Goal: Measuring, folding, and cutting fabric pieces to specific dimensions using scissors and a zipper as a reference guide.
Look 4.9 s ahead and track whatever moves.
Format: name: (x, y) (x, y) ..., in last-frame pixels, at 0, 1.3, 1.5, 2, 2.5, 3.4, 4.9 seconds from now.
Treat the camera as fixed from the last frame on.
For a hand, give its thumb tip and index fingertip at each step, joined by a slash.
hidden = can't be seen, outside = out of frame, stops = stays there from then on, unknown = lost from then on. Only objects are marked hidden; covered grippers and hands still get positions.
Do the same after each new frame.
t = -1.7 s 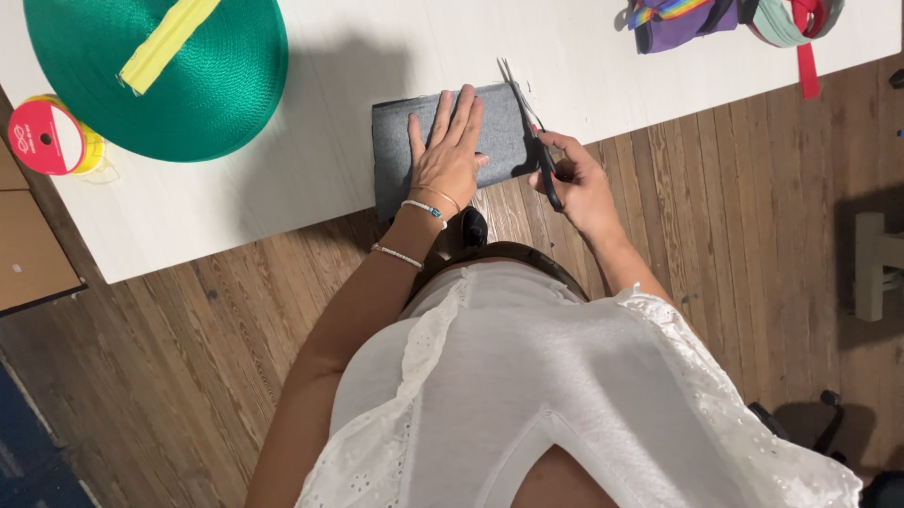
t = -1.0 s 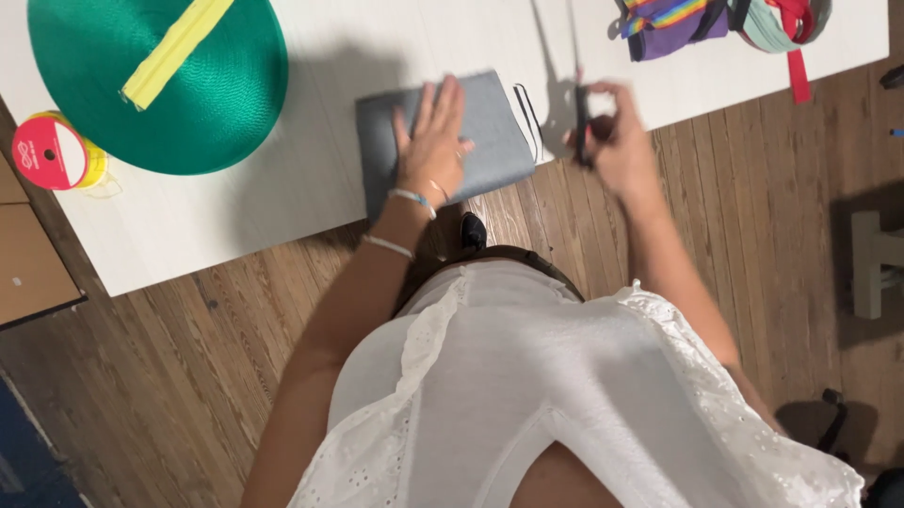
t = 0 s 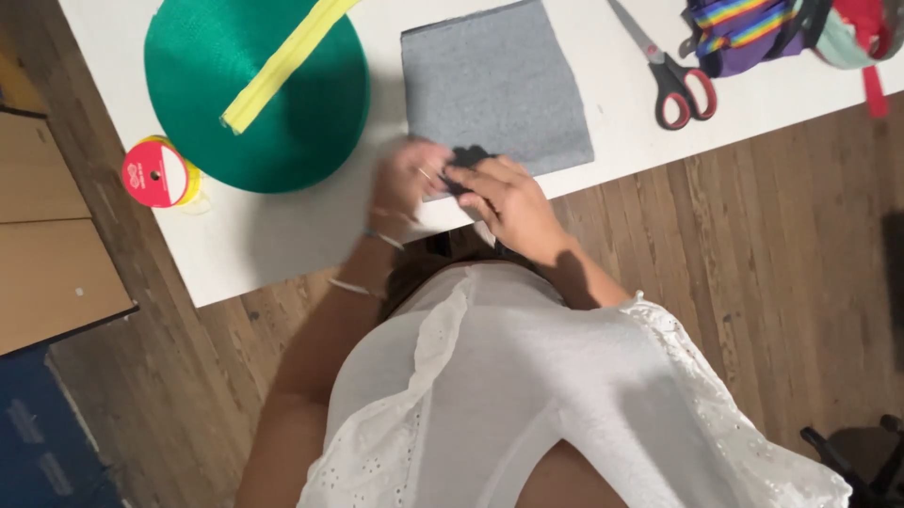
grey denim fabric piece: (494, 96) (531, 133) (530, 135) (524, 131) (523, 128) (517, 117) (490, 99)
left hand: (425, 147)/(441, 144) (458, 126)/(453, 115) (468, 105)/(454, 96) (465, 93)/(448, 95) (460, 88)/(448, 94) (457, 59)/(444, 68) (317, 56)/(347, 45)
right hand: (459, 197)/(457, 187) (591, 179)/(587, 186) (603, 165)/(599, 175) (593, 159)/(600, 155) (601, 162)/(608, 126) (557, 149)/(601, 129) (490, 162)/(520, 109)

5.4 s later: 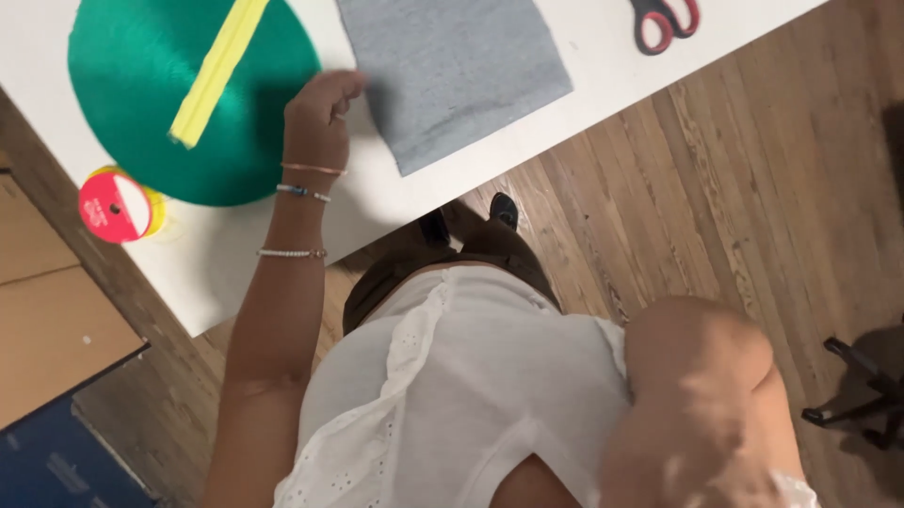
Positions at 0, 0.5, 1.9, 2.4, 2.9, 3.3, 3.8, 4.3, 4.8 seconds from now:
grey denim fabric piece: (452, 63) (458, 63) (481, 86) stops
left hand: (327, 105)/(364, 76) (395, 66)/(436, 53) (399, 59)/(388, 60) (398, 56)/(382, 67) (399, 64)/(385, 70) (400, 66)/(379, 72) (395, 61)/(380, 72) (395, 60)/(381, 69) (388, 57)/(377, 65)
right hand: (818, 323)/(816, 347) (423, 227)/(417, 135) (569, 67)/(568, 80) (564, 67)/(569, 79) (567, 69)/(574, 84) (574, 59)/(575, 76) (569, 55)/(576, 61) (572, 55)/(569, 44) (572, 55)/(577, 49)

